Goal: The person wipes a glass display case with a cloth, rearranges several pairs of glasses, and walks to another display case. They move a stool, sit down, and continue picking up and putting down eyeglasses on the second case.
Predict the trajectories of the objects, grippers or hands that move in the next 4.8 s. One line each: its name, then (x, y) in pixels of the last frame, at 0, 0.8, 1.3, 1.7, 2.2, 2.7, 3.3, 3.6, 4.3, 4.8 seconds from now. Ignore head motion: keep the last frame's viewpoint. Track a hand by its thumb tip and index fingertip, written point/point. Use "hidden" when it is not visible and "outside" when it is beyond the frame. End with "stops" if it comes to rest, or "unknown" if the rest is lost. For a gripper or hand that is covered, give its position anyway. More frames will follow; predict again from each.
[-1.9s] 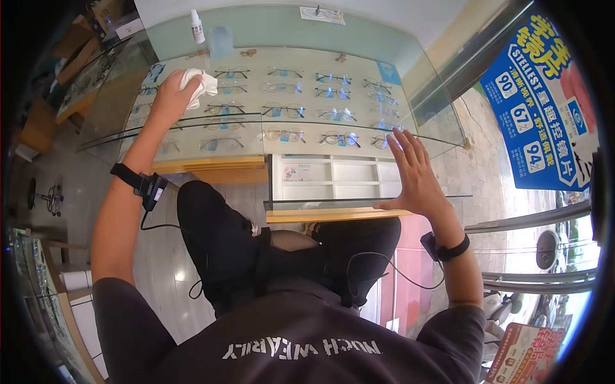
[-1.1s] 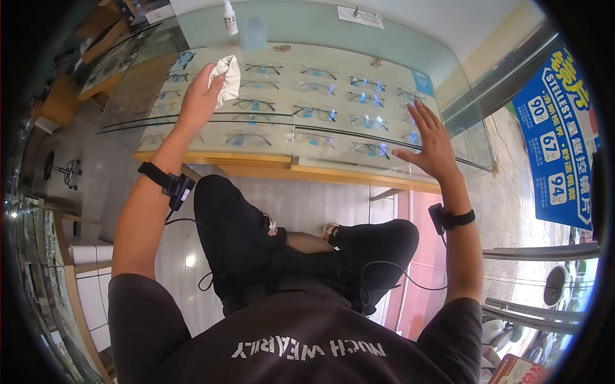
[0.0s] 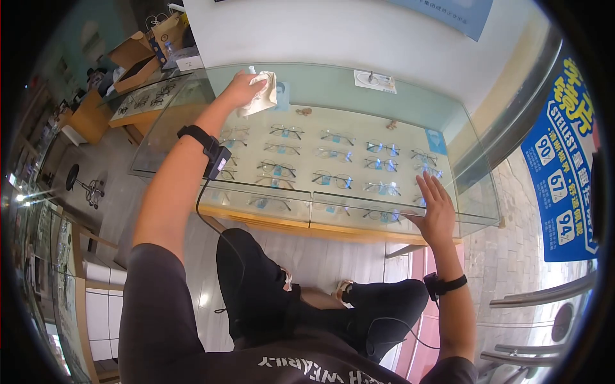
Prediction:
white cleaning cloth: (262, 94) (257, 86) (137, 208) (134, 240) (206, 145) (114, 164) (44, 275) hidden hidden hidden
small white spray bottle: (252, 72) (242, 66) (108, 186) (114, 220) hidden hidden hidden hidden hidden hidden
left hand: (266, 82)/(258, 79) (255, 75)/(251, 70) (122, 194)/(134, 179) (121, 227)/(129, 216) (200, 134)/(209, 131) (108, 154)/(116, 154) (40, 269)/(45, 269) unknown
right hand: (405, 213)/(420, 177) (405, 214)/(420, 178) (406, 215)/(421, 180) (414, 217)/(422, 178) (398, 211)/(425, 172) (408, 228)/(418, 174) (236, 209)/(250, 214) (159, 207)/(170, 211) (78, 233)/(85, 233) (70, 310)/(75, 309)

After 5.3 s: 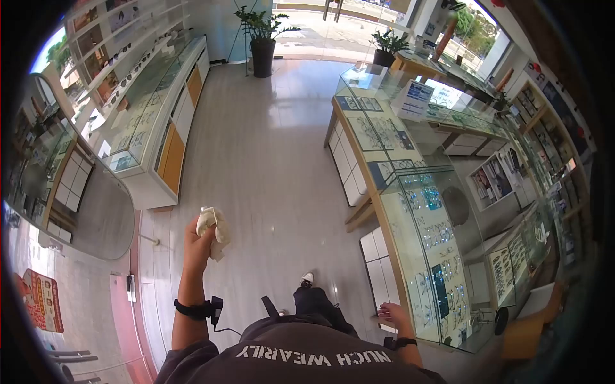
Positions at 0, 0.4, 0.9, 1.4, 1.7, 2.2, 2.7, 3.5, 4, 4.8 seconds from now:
white cleaning cloth: (216, 231) (259, 128) (244, 94) (287, 48) (293, 36) (298, 30) (335, 26) (379, 33) (386, 37) (389, 36)
left hand: (216, 226)/(218, 218) (258, 117)/(259, 118) (244, 89)/(242, 86) (285, 44)/(287, 44) (292, 31)/(294, 33) (298, 27)/(298, 28) (336, 24)/(337, 24) (381, 31)/(382, 33) (390, 36)/(389, 38) (392, 35)/(389, 36)
right hand: (383, 304)/(381, 307) (364, 217)/(363, 221) (347, 120)/(346, 124) (338, 59)/(337, 60) (336, 47)/(335, 49) (344, 38)/(342, 39) (367, 42)/(365, 43) (396, 64)/(394, 64) (401, 87)/(396, 90) (410, 85)/(407, 90)

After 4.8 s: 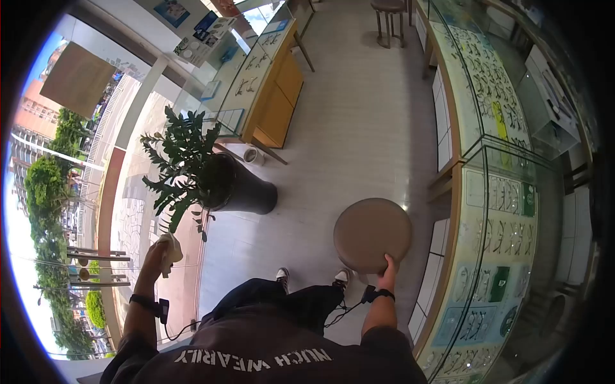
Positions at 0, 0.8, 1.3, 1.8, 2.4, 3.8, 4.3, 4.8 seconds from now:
white cleaning cloth: (171, 252) (195, 115) (206, 88) (207, 96) (208, 97) (214, 88) stops
round brown stool: (373, 236) (351, 144) (340, 73) (331, 40) (312, 28) (310, 31) (286, 46) (297, 61)
left hand: (165, 242)/(172, 245) (186, 109)/(189, 106) (199, 84)/(200, 84) (202, 94)/(200, 94) (206, 95)/(198, 97) (282, 58)/(284, 71) (281, 66)/(290, 81) (304, 79)/(310, 98)
right hand: (388, 254)/(388, 254) (376, 156)/(380, 161) (366, 77)/(370, 86) (352, 34)/(357, 43) (327, 17)/(334, 24) (328, 20)/(333, 28) (307, 35)/(312, 43) (306, 56)/(315, 66)

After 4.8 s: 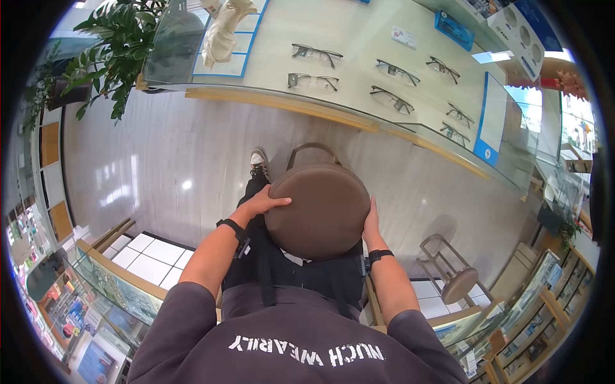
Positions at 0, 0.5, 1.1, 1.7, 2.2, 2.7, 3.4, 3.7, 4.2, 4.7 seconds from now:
round brown stool: (317, 211) (329, 198) (326, 197) (324, 202) (336, 212) stops
left hand: (290, 202)/(276, 189) (290, 208)/(279, 199) (288, 208)/(277, 199) (285, 204)/(273, 194) (233, 230)/(217, 236) (201, 233)/(191, 240) unknown
right hand: (372, 195)/(355, 197) (359, 199)/(347, 203) (356, 200)/(346, 204) (353, 202)/(343, 207) (353, 274)/(352, 287) (384, 314)/(378, 318) (314, 270)/(284, 198) (303, 242)/(283, 193) (269, 257)/(278, 265) (412, 258)/(403, 232)

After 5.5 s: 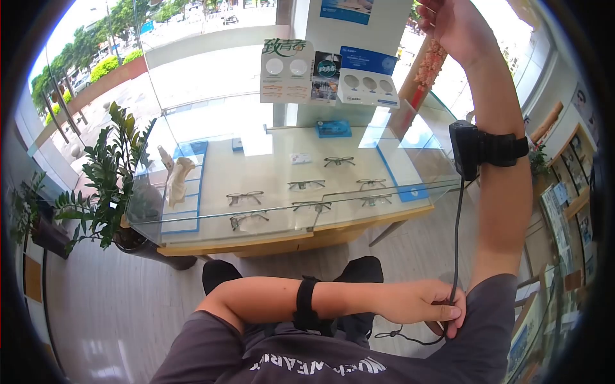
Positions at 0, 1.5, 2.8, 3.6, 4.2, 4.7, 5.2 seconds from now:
wood-fronted drawer with white compartments: (238, 245) (241, 246) (240, 241) (237, 260) stops
left hand: (461, 309)/(453, 327) (228, 243)/(231, 244) (228, 238)/(231, 243) (233, 278)/(237, 279) (173, 250)/(161, 227) (171, 250)/(154, 219) (171, 249)/(154, 219)
right hand: outside (319, 194)/(330, 163) (317, 203)/(326, 168) (324, 247)/(318, 229) (304, 234)/(306, 232) (251, 216)/(249, 206) (250, 215)/(250, 214)

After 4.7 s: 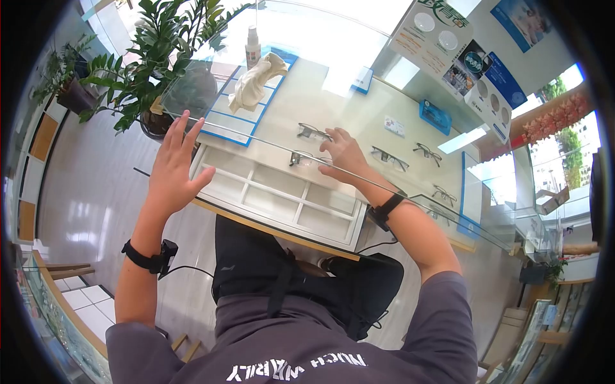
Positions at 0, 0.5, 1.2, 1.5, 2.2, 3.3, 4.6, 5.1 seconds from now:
thin metal-framed eyeglasses: (307, 159) (307, 155) (299, 195) (298, 209) (420, 114) (354, 113) (354, 122) (354, 122)
dark half-rim eyeglasses: (313, 132) (306, 145) (294, 179) (286, 188) (408, 99) (349, 85) stops
right hand: (320, 163)/(324, 152) (317, 159)/(318, 159) (313, 198)/(315, 197) (312, 212)/(314, 209) (432, 120)/(433, 117) (366, 112)/(367, 114) (367, 103)/(368, 102) (369, 105)/(370, 96)

